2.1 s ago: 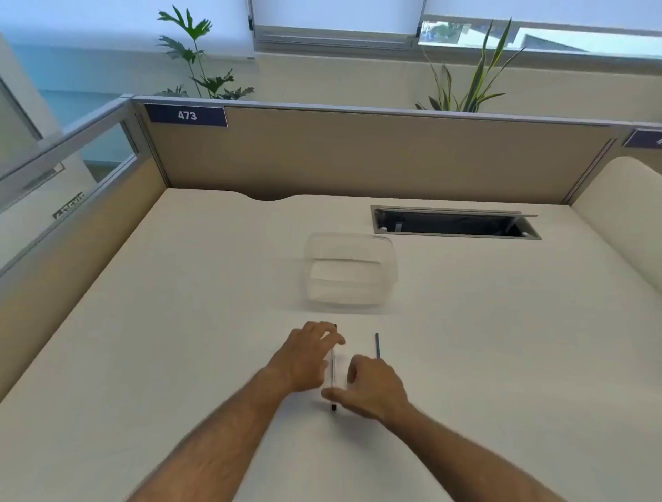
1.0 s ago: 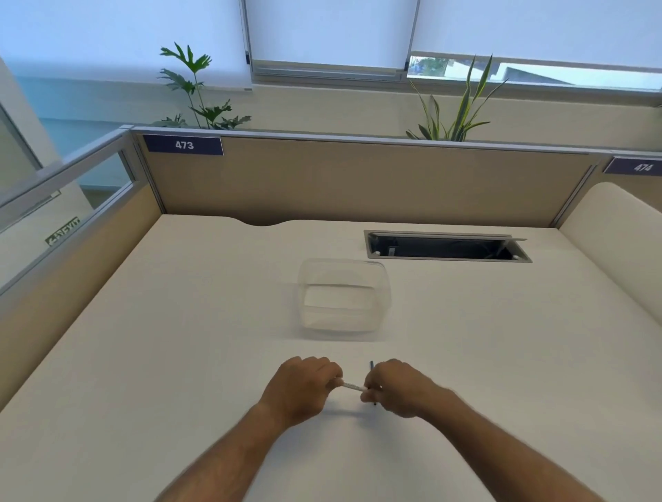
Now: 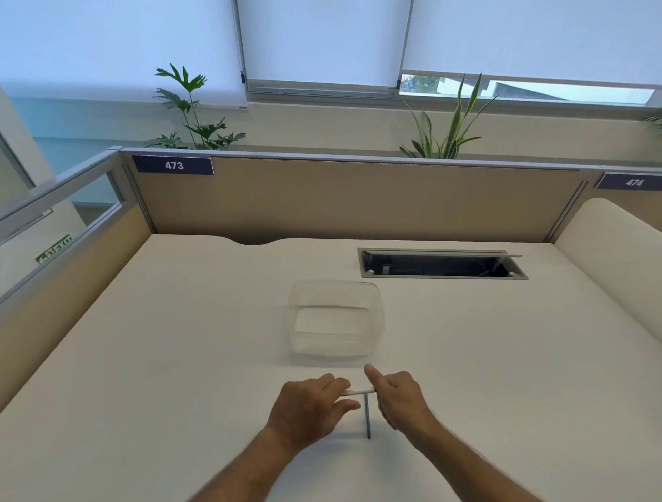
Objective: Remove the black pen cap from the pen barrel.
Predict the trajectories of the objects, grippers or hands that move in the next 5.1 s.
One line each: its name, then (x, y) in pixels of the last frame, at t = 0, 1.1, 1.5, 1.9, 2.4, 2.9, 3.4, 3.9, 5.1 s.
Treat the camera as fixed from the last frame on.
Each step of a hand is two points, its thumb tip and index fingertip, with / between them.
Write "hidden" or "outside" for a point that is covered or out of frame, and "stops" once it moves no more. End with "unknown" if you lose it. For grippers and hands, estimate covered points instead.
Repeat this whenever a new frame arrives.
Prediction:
white pen barrel with black cap: (350, 393) (356, 382) (355, 388) (352, 380) (354, 385) (354, 388) (359, 380) stops
left hand: (351, 404)/(340, 396) (351, 378)/(341, 385) (350, 384)/(333, 389) (344, 375)/(336, 390) (346, 382)/(336, 392) (350, 380)/(338, 404) (354, 379)/(338, 383) (354, 374)/(343, 396) (346, 375)/(339, 383)
right hand: (367, 365)/(383, 403) (368, 368)/(378, 402) (374, 391)/(375, 396) (383, 391)/(387, 396) (376, 381)/(373, 394) (378, 382)/(387, 392) (379, 379)/(385, 390) (379, 377)/(384, 381) (366, 403)/(366, 384)

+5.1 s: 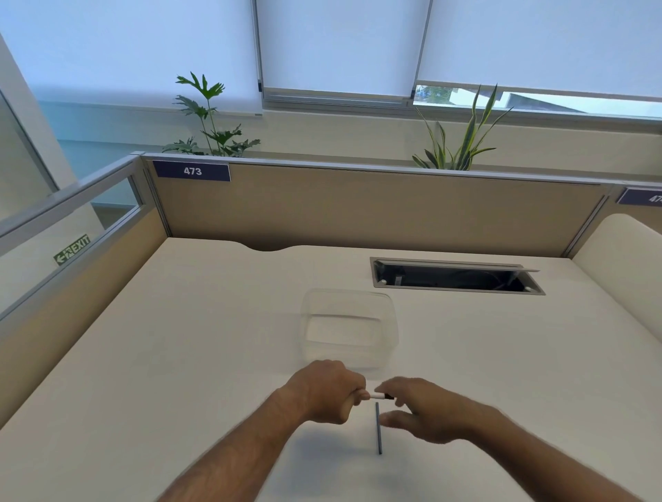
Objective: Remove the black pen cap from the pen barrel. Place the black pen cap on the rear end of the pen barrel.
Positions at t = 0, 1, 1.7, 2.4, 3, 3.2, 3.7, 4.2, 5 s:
white pen barrel with black cap: (367, 395) (337, 389) (339, 396) (337, 401) (333, 400) (333, 401) (331, 399) (347, 363) (359, 378)
short black pen end piece: (389, 396) (389, 402) (392, 406) (395, 410) (385, 404) (389, 406) (404, 398) (420, 420) hidden
left hand: (359, 389)/(351, 396) (370, 391)/(358, 396) (386, 398)/(385, 398) (376, 401)/(391, 401) (372, 400)/(371, 406) (374, 400)/(366, 409) (372, 395)/(369, 400) (351, 360)/(353, 370) (344, 358)/(344, 359)
right hand: (380, 419)/(380, 398) (383, 409)/(390, 417) (397, 401)/(397, 406) (403, 411)/(405, 414) (388, 403)/(400, 418) (396, 404)/(395, 412) (407, 413)/(419, 411) (413, 417)/(424, 430) (392, 386)/(386, 402)

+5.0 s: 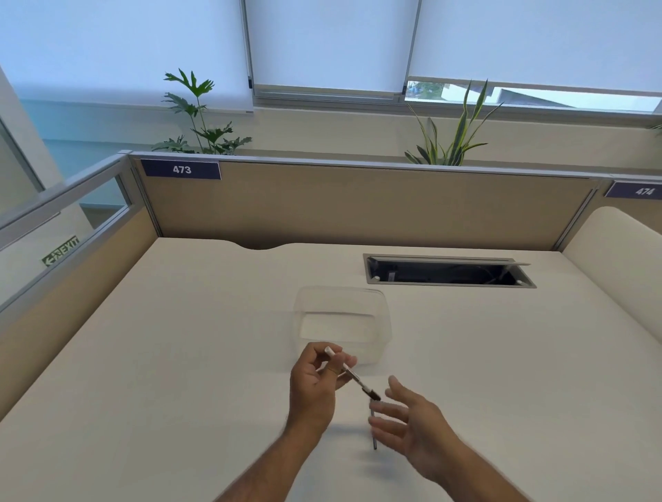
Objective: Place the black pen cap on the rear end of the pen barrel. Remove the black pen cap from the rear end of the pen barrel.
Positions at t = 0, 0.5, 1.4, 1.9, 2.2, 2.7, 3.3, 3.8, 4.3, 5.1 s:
white pen barrel with black cap: (353, 375) (378, 376) (352, 384) (346, 389) (348, 380) (350, 374) (348, 392) (351, 383) (351, 379) (387, 350)
dark pen refill: hidden hidden hidden hidden hidden hidden hidden (336, 402) (334, 401) (338, 371)
left hand: (338, 355)/(338, 356) (354, 388)/(352, 374) (320, 412)/(309, 388) (320, 408)/(310, 378) (319, 411)/(309, 386) (320, 412)/(310, 387) (319, 414)/(309, 392) (321, 410)/(312, 385) (341, 402)/(338, 394) (348, 380)/(349, 375)
right hand: (385, 382)/(380, 398) (395, 374)/(413, 362) (356, 379)/(357, 354) (348, 386)/(344, 365) (351, 382)/(355, 352) (352, 377)/(358, 347) (352, 389)/(349, 364) (356, 382)/(359, 354) (356, 377)/(361, 349) (393, 362)/(417, 360)

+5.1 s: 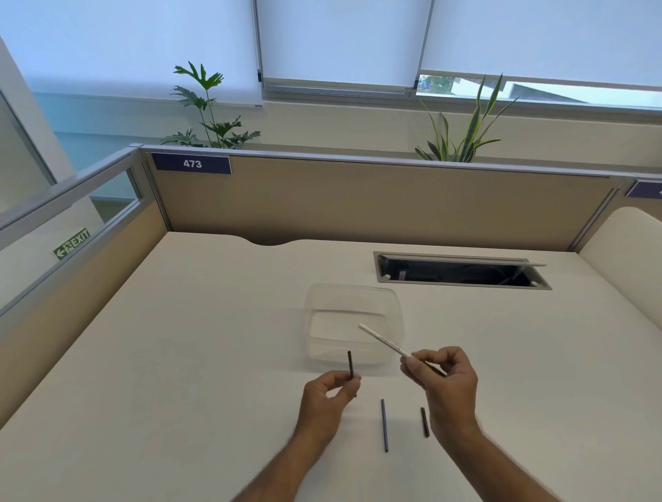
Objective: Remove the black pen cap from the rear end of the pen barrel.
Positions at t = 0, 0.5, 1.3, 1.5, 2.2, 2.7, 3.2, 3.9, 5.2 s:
white pen barrel with black cap: (401, 352) (367, 379) (347, 370) (348, 365) (350, 363) (350, 361) (350, 365) (358, 371) (363, 370)
blue pen refill: (384, 425) (384, 425) (384, 425) (384, 425) (384, 425) (390, 421) (390, 418) (430, 325) hidden
dark pen refill: (352, 373) (357, 352) (377, 320) (372, 316) (369, 340) (367, 360) stops
left hand: (360, 381)/(361, 376) (364, 361)/(368, 354) (347, 356)/(343, 345) (351, 352)/(352, 340) (356, 353)/(357, 350) (356, 355)/(357, 350) (357, 359)/(358, 354) (369, 364)/(371, 355) (373, 365)/(376, 355)
right hand: (407, 364)/(432, 363) (381, 381)/(386, 373) (376, 325)/(371, 318) (370, 318)/(365, 313) (381, 364)/(392, 367) (383, 434)/(398, 437) (392, 422)/(397, 424) (396, 337)/(418, 306) (380, 365)/(379, 346)

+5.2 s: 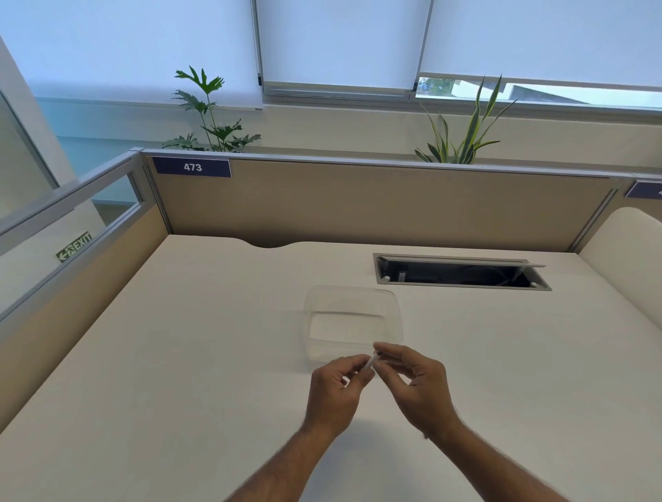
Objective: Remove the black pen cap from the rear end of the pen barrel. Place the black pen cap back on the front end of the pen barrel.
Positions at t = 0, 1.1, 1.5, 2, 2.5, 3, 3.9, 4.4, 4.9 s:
white pen barrel with black cap: (361, 372) (348, 380) (336, 384) (338, 385) (342, 389) (359, 394) (365, 404) (355, 392) (366, 399)
short black pen end piece: (425, 435) (409, 409) (398, 365) (393, 371) (396, 378) (392, 387) (400, 388) (404, 389) hidden
left hand: (372, 366)/(374, 356) (364, 372)/(371, 355) (362, 375)/(374, 366) (363, 378)/(372, 370) (368, 383)/(376, 377) (370, 390)/(369, 403) (374, 396)/(378, 410) (385, 392)/(385, 386) (374, 390)/(377, 404)
right hand: (378, 367)/(377, 347) (420, 420)/(420, 427) (404, 371)/(401, 366) (401, 375)/(397, 369) (393, 386)/(391, 377) (393, 396)/(386, 380) (395, 392)/(391, 399) (396, 372)/(405, 413) (400, 388)/(397, 396)

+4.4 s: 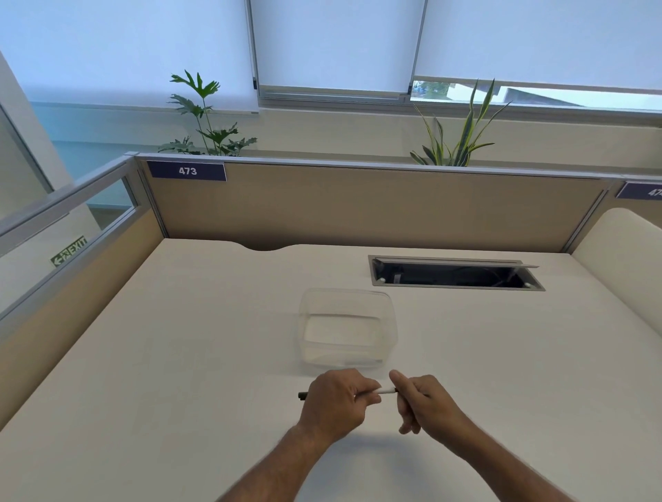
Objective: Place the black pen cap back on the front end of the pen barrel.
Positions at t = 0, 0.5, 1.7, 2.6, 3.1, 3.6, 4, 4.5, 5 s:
white pen barrel with black cap: (350, 393) (360, 400) (356, 403) (344, 394) (349, 399) (347, 390) (358, 404) (348, 386) (361, 402)
left hand: (379, 393)/(379, 388) (368, 392)/(371, 405) (369, 397)/(365, 413) (371, 389)/(371, 392) (375, 392)/(373, 402) (381, 391)/(374, 389) (377, 390)/(375, 407) (384, 388)/(376, 387) (380, 391)/(377, 403)
right hand: (390, 373)/(398, 414) (394, 390)/(391, 397) (389, 396)/(383, 407) (396, 391)/(394, 393) (397, 380)/(409, 402) (392, 374)/(407, 409) (400, 388)/(408, 404) (397, 376)/(406, 409) (398, 381)/(411, 409)

